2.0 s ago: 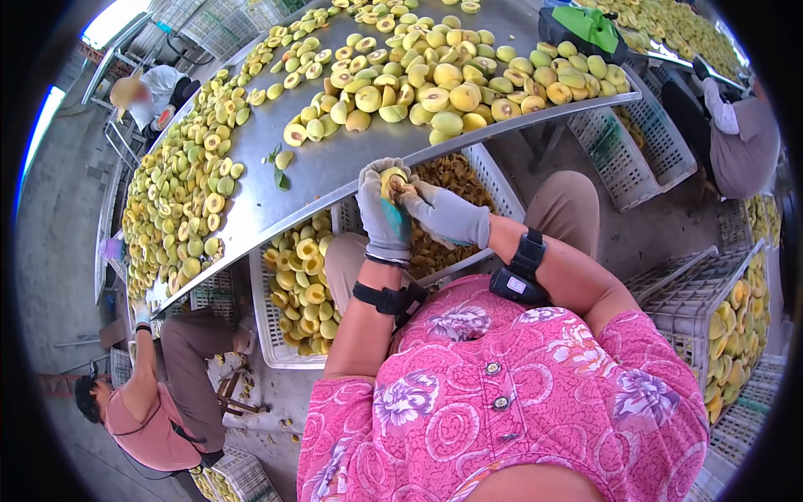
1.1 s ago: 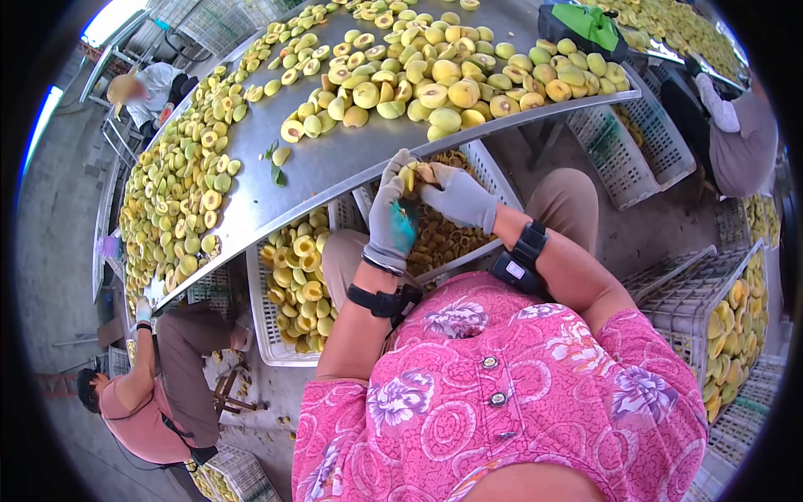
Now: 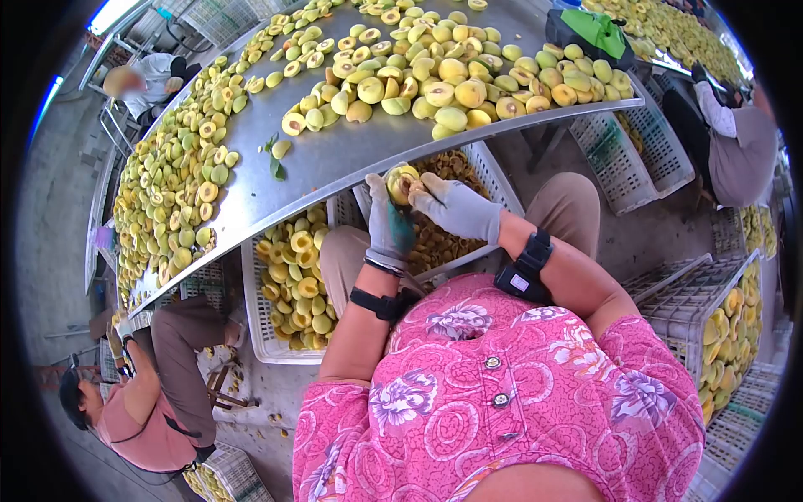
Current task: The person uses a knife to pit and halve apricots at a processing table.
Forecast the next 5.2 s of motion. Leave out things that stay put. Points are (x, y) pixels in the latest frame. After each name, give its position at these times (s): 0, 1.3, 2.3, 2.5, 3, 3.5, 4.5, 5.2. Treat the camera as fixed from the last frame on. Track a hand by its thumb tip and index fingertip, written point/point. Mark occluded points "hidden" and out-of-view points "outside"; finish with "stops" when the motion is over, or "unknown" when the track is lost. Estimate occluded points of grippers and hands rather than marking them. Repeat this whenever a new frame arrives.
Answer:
small pitting knife: (415, 187) (415, 197) (416, 222) (414, 218) (425, 207) (419, 185) (425, 159) (428, 186)
yellow-green apricot half: (400, 183) (403, 183) (407, 198) (408, 196) (350, 207) hidden hidden hidden
yellow apricot half: (358, 112) (358, 112) (358, 112) (358, 112) (358, 112) (364, 111) (404, 156) (417, 173)
left hand: (366, 173)/(407, 165) (377, 158)/(404, 170) (391, 159)/(417, 187) (380, 154)/(414, 179) (330, 173)/(355, 179) (369, 117)/(356, 98) (384, 140)/(395, 131) (384, 133)/(418, 152)
right hand: (414, 193)/(422, 191) (409, 199)/(409, 199) (411, 210)/(417, 237) (410, 209)/(415, 237) (430, 194)/(433, 222) (422, 171)/(414, 195) (426, 165)/(418, 169) (426, 188)/(419, 202)

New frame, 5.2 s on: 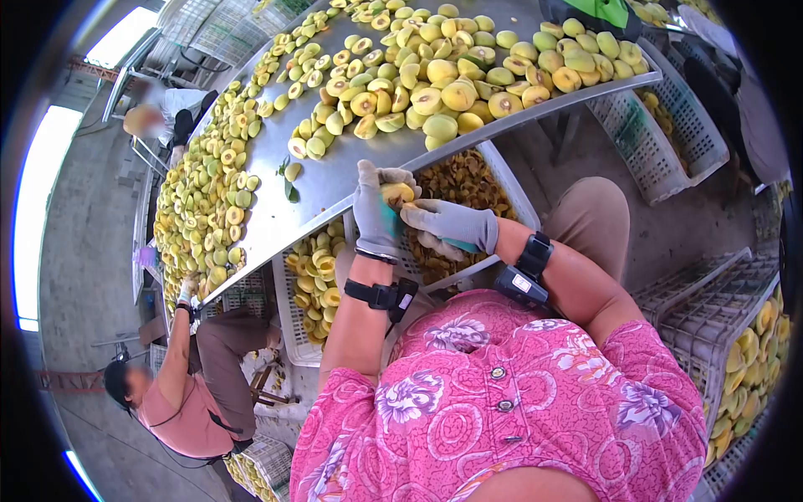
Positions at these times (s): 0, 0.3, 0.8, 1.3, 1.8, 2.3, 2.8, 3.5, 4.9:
small pitting knife: (409, 207) (406, 221) (407, 232) (390, 233) (411, 206) (419, 201) (402, 204) (373, 209) (384, 247)
yellow apricot half: (397, 196) (398, 203) (399, 212) (331, 243) hidden hidden hidden hidden hidden
yellow apricot half: (366, 127) (366, 127) (366, 127) (366, 127) (366, 127) (354, 121) (301, 176) (315, 234) (326, 266)
left hand: (357, 162)/(395, 174) (364, 169)/(400, 189) (368, 176)/(400, 195) (311, 212)/(331, 216) (358, 126)/(350, 134) (371, 123)/(349, 119) (326, 155)/(337, 143) (338, 196)/(348, 179) (344, 193)/(383, 208)
right hand: (404, 211)/(405, 223) (405, 217)/(415, 238) (404, 220)/(412, 246) (401, 221)/(404, 251) (411, 204)/(411, 226) (415, 205)/(422, 217) (441, 243)/(455, 245) (367, 216)/(378, 214) (378, 245)/(388, 260)

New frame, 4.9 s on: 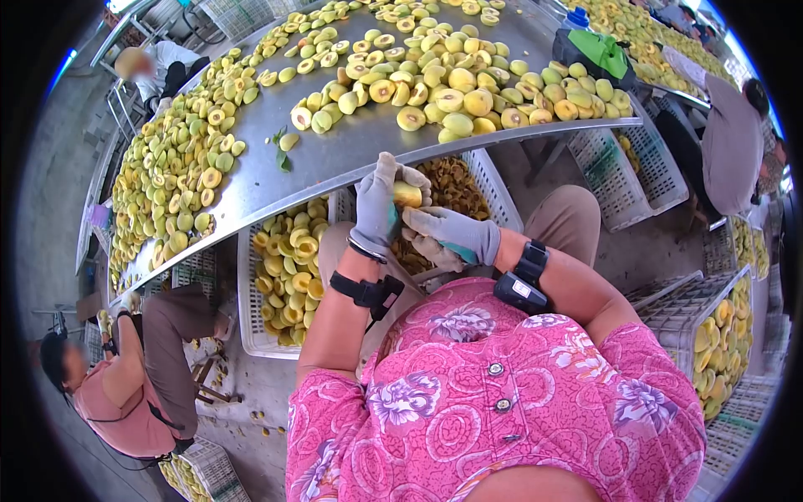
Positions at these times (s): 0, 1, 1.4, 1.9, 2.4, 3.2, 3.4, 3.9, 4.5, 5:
small pitting knife: (409, 215) (416, 227) (398, 223) (415, 200) (435, 190) (455, 155) (449, 156) (447, 158) (449, 161) (440, 167)
yellow apricot half: (405, 195) (404, 201) (386, 203) (274, 252) hidden hidden hidden hidden hidden hidden
yellow apricot half: (410, 118) (410, 118) (410, 118) (410, 118) (410, 118) (400, 119) (408, 127) (427, 149) (430, 155) (433, 159)
left hand: (385, 151)/(413, 177) (368, 171)/(396, 184) (350, 182)/(376, 185) (258, 229)/(274, 225) (317, 175)/(307, 164) (410, 110)/(400, 104) (386, 117)/(398, 111) (404, 134)/(412, 129) (409, 149)/(410, 137) (404, 136)/(422, 140)
right hand: (406, 210)/(408, 229) (416, 212)/(414, 238) (405, 212)/(405, 237) (412, 204)/(416, 224) (435, 188)/(441, 202) (454, 158)/(448, 170) (449, 159)/(444, 170) (446, 163)/(447, 165) (448, 164)/(443, 175) (442, 172)/(436, 183)

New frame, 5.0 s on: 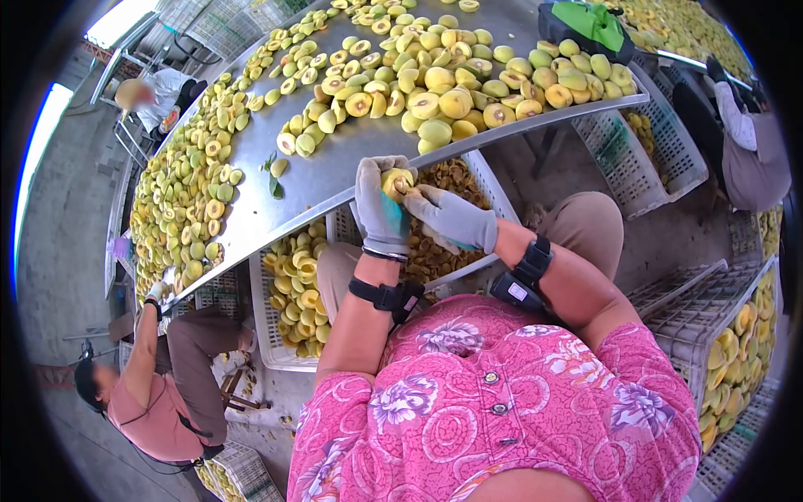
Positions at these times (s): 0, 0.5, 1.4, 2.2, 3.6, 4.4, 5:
small pitting knife: (406, 190) (408, 199) (414, 218) (413, 234) (379, 238) (401, 241) (405, 224)
yellow apricot half: (397, 183) (399, 186) (413, 196) (404, 215) hidden hidden hidden
left hand: (365, 163)/(386, 163) (363, 153)/(393, 167) (391, 160)/(415, 184) (399, 182)/(415, 210) (254, 257)/(259, 255) (308, 261)/(294, 240) (305, 340)/(293, 327)
right hand: (407, 197)/(407, 206) (407, 202)/(407, 219) (412, 210)/(417, 236) (406, 229)/(412, 253) (378, 232)/(384, 255) (398, 242)/(412, 255) (403, 240)/(416, 241)

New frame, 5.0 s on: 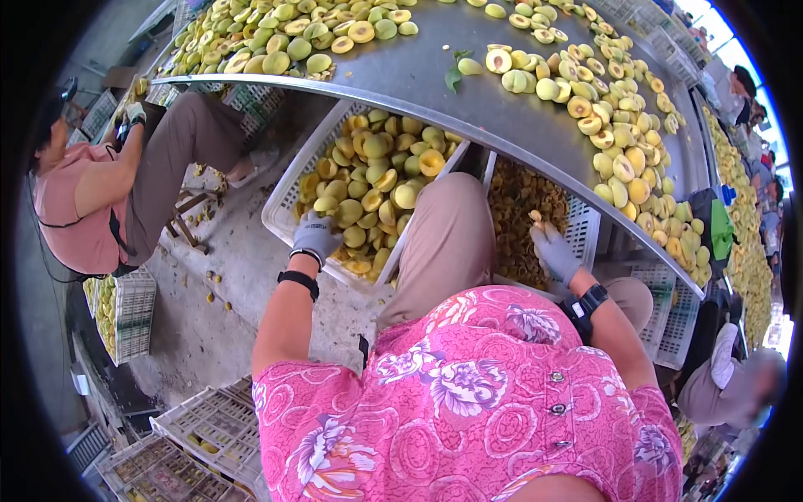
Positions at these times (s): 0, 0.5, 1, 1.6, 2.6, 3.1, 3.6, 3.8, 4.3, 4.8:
small pitting knife: (538, 223) (549, 228) (575, 159) (585, 152) (621, 168) (618, 158) (631, 179) (608, 193) (601, 207) (582, 218)
apricot half with dark pit: (498, 60) (498, 60) (498, 60) (498, 60) (498, 60) (495, 57) (573, 120) (583, 147) (592, 192) (593, 204)
left hand: (339, 230)/(333, 206) (416, 192)/(411, 179) (382, 165)/(374, 138) (362, 144)/(357, 126) (397, 168)/(390, 153) (490, 68)/(507, 51) (558, 111)/(552, 97) (572, 116)/(583, 119) (592, 162)/(600, 166) (593, 160)/(606, 184)
right hand: (529, 234)/(530, 242) (535, 240)/(539, 235) (566, 161)/(573, 150) (575, 152)/(572, 146) (607, 162)/(614, 161) (617, 166)/(621, 167) (606, 168)/(617, 160) (606, 194)/(601, 194) (599, 214)/(598, 214) (582, 223)/(580, 214)

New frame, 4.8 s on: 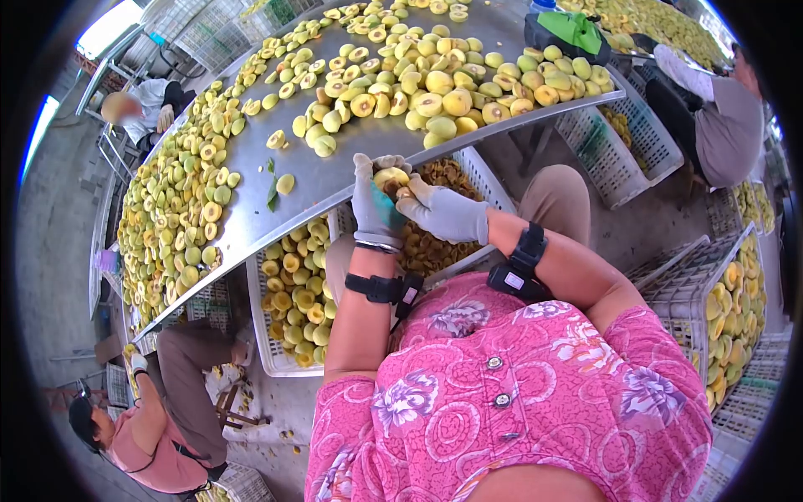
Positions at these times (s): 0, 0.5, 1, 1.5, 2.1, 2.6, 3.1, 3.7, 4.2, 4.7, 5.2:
small pitting knife: (404, 193) (406, 213) (420, 219) (405, 208) (392, 177) (399, 182) (400, 201) (409, 217) (411, 225) (402, 229) (417, 209)
yellow-green apricot half: (325, 146) (325, 146) (325, 146) (317, 138) (358, 168) (383, 181) (390, 191) (401, 205) (404, 218) (389, 217) hidden
left hand: (357, 157)/(386, 156) (370, 160)/(403, 178) (286, 205)/(303, 205) (340, 139)/(318, 135) (336, 157)/(348, 144) (367, 169)/(378, 156) (354, 155)/(388, 174) (372, 168)/(403, 192) (385, 181)/(410, 210) (354, 186)/(378, 204) (281, 225)/(284, 225)
right hand: (401, 201)/(406, 190) (406, 208)/(408, 230) (419, 207)/(419, 234) (410, 200)/(411, 223) (392, 184)/(398, 196) (398, 189)/(399, 187) (401, 204)/(408, 220) (406, 215)/(418, 235) (406, 229)/(417, 247) (406, 218)/(407, 243) (410, 204)/(409, 223)

